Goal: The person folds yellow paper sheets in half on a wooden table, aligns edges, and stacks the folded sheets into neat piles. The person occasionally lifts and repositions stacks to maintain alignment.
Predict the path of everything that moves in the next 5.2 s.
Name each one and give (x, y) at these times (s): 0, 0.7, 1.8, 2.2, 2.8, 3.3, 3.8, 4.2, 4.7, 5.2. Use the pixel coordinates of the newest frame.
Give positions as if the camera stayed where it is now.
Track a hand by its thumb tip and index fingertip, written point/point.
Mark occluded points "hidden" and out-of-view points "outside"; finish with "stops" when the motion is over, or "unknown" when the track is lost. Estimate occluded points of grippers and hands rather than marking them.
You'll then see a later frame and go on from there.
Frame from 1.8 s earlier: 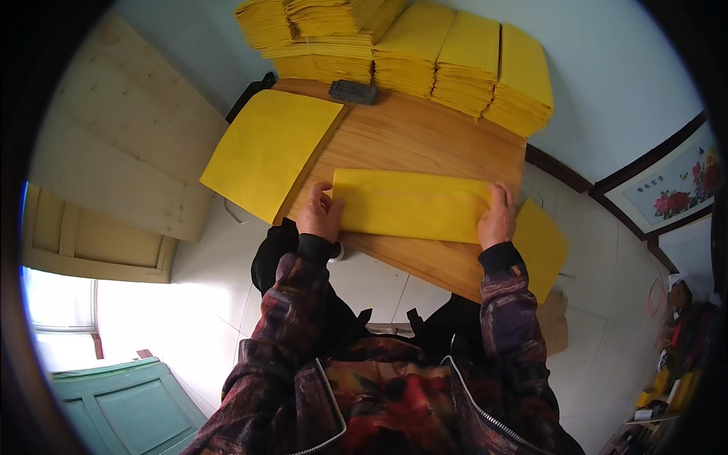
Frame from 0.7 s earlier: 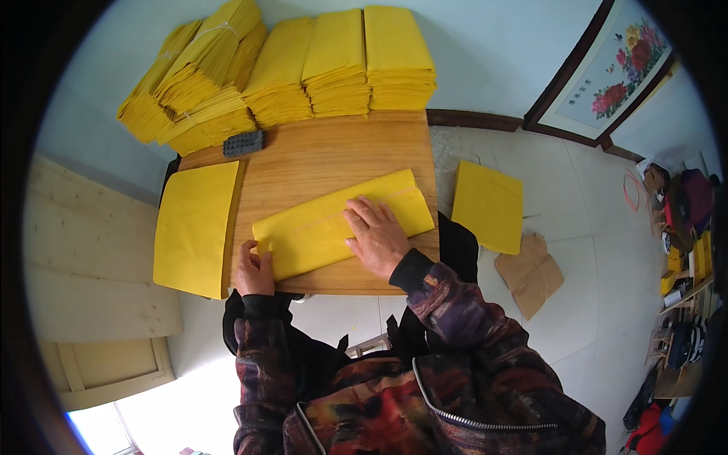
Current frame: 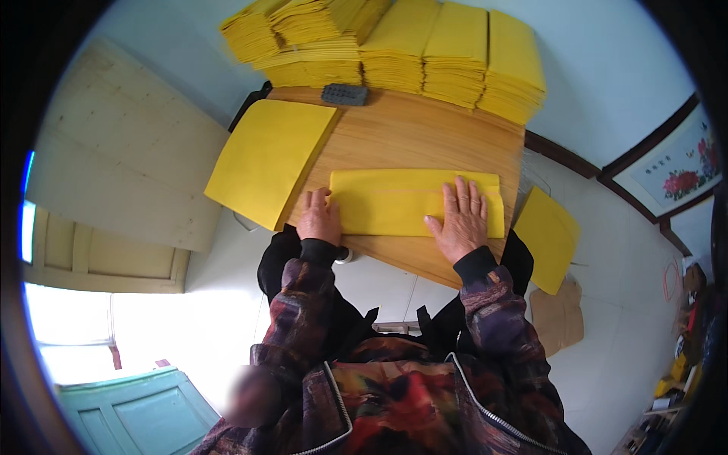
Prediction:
left hand: (333, 203)/(326, 190) (374, 204)/(358, 175) (367, 203)/(352, 174) unknown
right hand: (429, 218)/(448, 185) (432, 219)/(451, 185) (377, 213)/(388, 182) (470, 195)/(490, 169) (428, 205)/(444, 173) (443, 243)/(452, 203) (446, 239)/(452, 197) (456, 228)/(453, 182) (457, 221)/(458, 186) (455, 219)/(460, 193)

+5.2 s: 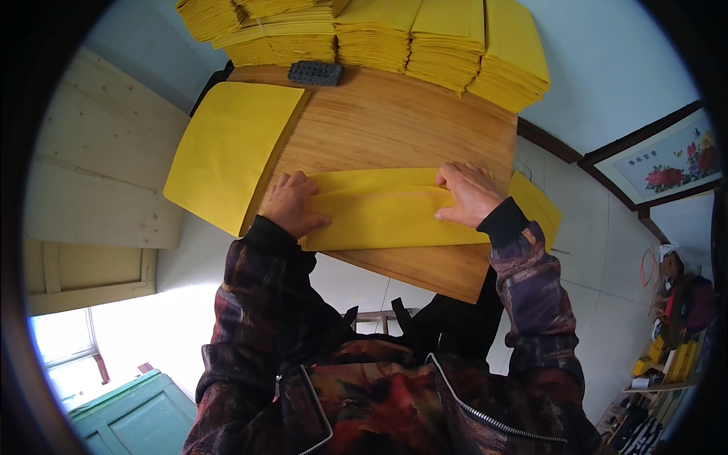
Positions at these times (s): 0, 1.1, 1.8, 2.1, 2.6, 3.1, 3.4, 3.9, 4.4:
folded yellow paper sheaf: (389, 210) (388, 211) (397, 208) (398, 207) (397, 209) (400, 203) (403, 201) (397, 205) (405, 197)
left hand: (323, 222)/(314, 198) (321, 218)/(318, 199) (318, 218)/(317, 189) (314, 219)/(313, 189) (323, 207)/(322, 180) (370, 218)/(352, 181) (353, 220)/(334, 183) (348, 225)/(329, 185) (350, 216)/(331, 179)
right hand: (440, 214)/(446, 186) (442, 203)/(447, 192) (425, 207)/(418, 186) (409, 216)/(416, 186) (407, 216)/(421, 179) (421, 211)/(427, 176) (349, 221)/(359, 186) (430, 200)/(459, 166) (355, 217)/(365, 182)

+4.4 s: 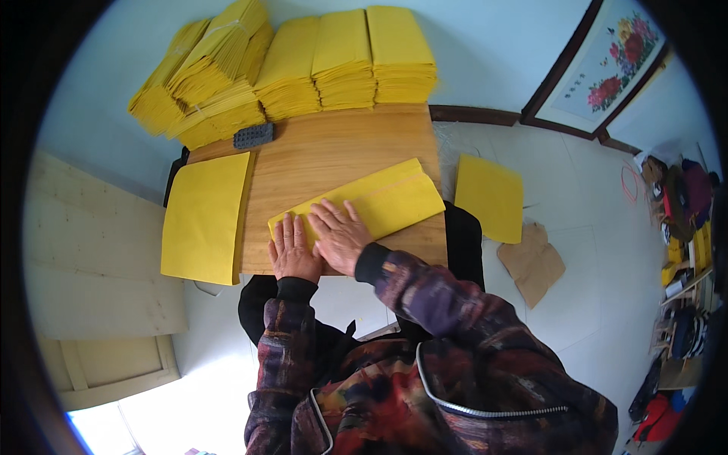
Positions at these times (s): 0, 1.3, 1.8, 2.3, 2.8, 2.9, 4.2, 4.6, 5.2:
folded yellow paper sheaf: (358, 210) (354, 212) (358, 210) (357, 209) (369, 248) (366, 250) (342, 181) (350, 192) (342, 187)
left hand: (320, 242)/(295, 218) (325, 241)/(300, 217) (333, 228)/(303, 207) (317, 216)/(303, 190) (339, 260)/(321, 251) (339, 265)/(323, 257) (334, 223)/(331, 204) (340, 224)/(333, 203) (337, 215)/(334, 195)
right hand: (322, 241)/(320, 210) (399, 195)/(407, 164) unknown

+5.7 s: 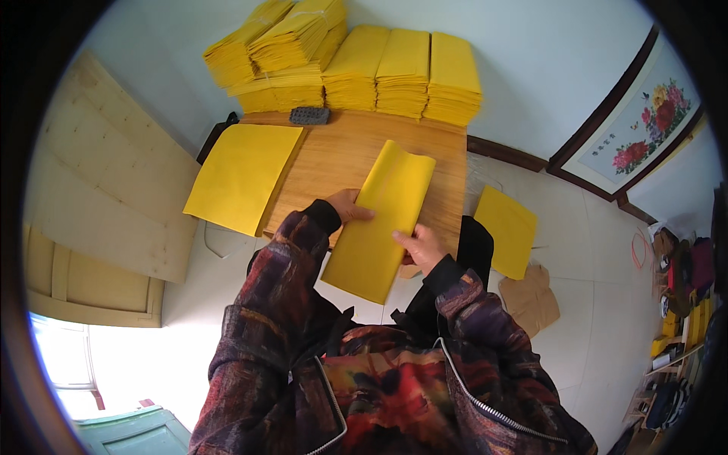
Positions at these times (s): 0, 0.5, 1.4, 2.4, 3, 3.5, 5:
folded yellow paper sheaf: (381, 221) (378, 210) (379, 211) (369, 209) (373, 207) (375, 206) (415, 244)
left hand: (373, 215)/(376, 206) (362, 219)/(359, 188) (382, 256)/(354, 213) (364, 220)/(344, 196) (320, 230)/(302, 205) (324, 224)/(303, 203) (377, 272)/(384, 268)
right hand: (394, 235)/(392, 236) (386, 261)/(387, 255) (420, 185)/(427, 162) (398, 202)/(399, 179) (330, 225)/(331, 200) (432, 188)/(446, 169) (421, 281)/(416, 277)

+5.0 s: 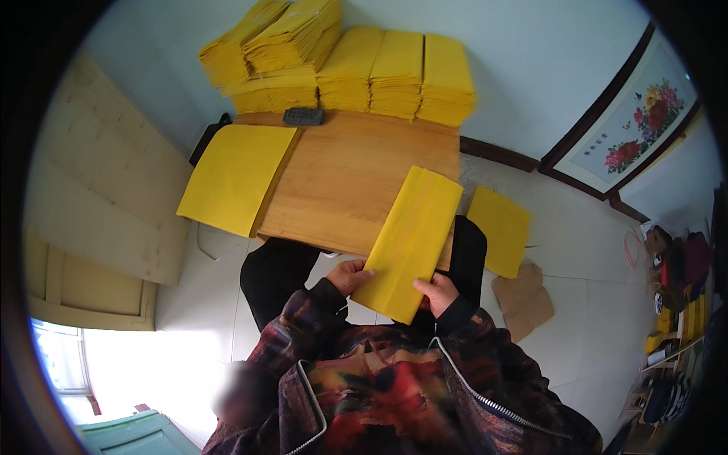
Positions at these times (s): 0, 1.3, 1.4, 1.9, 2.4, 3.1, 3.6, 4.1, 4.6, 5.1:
folded yellow paper sheaf: (409, 243) (453, 57) (450, 59) (447, 67) stops
left hand: (371, 273)/(378, 269) (437, 62)/(436, 63) (435, 63)/(433, 64) (431, 73)/(422, 70) (426, 74)/(419, 59) (321, 253)/(312, 229) (324, 254)/(323, 226) (324, 251)/(323, 227) (308, 262)/(307, 238) (297, 268)/(291, 239)
right hand: (415, 281)/(411, 277) (466, 69)/(463, 68) (462, 69)/(460, 69) (458, 76)/(458, 75) (462, 77)/(471, 76) (419, 237)/(419, 231) (413, 239)/(410, 233) (414, 241)/(411, 237) (400, 245)/(403, 241) (442, 141)/(442, 146)

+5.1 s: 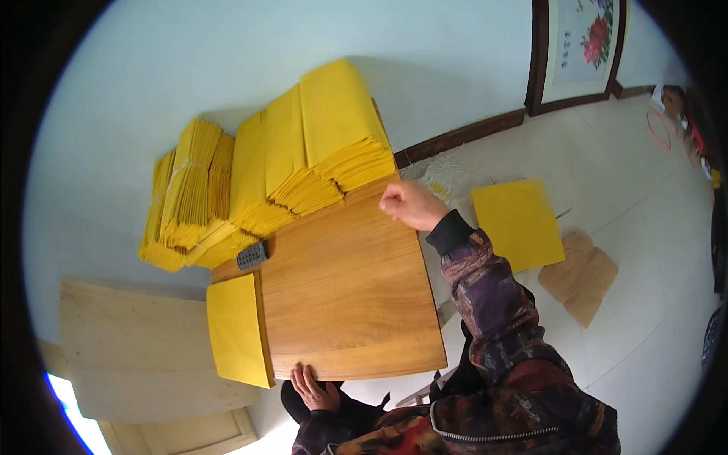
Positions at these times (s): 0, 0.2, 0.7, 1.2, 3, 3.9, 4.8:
left hand: (326, 383)/(305, 368) (320, 392)/(301, 370) (316, 313)/(299, 282) (342, 179)/(323, 123) (360, 163)/(325, 130) (342, 152)/(328, 129) (370, 163)/(328, 123)
right hand: (382, 207)/(388, 209) (403, 179)/(404, 185) (392, 158)/(394, 153) (386, 144)/(386, 137) (373, 147)/(374, 123) (379, 147)/(374, 125) (367, 148)/(369, 120)

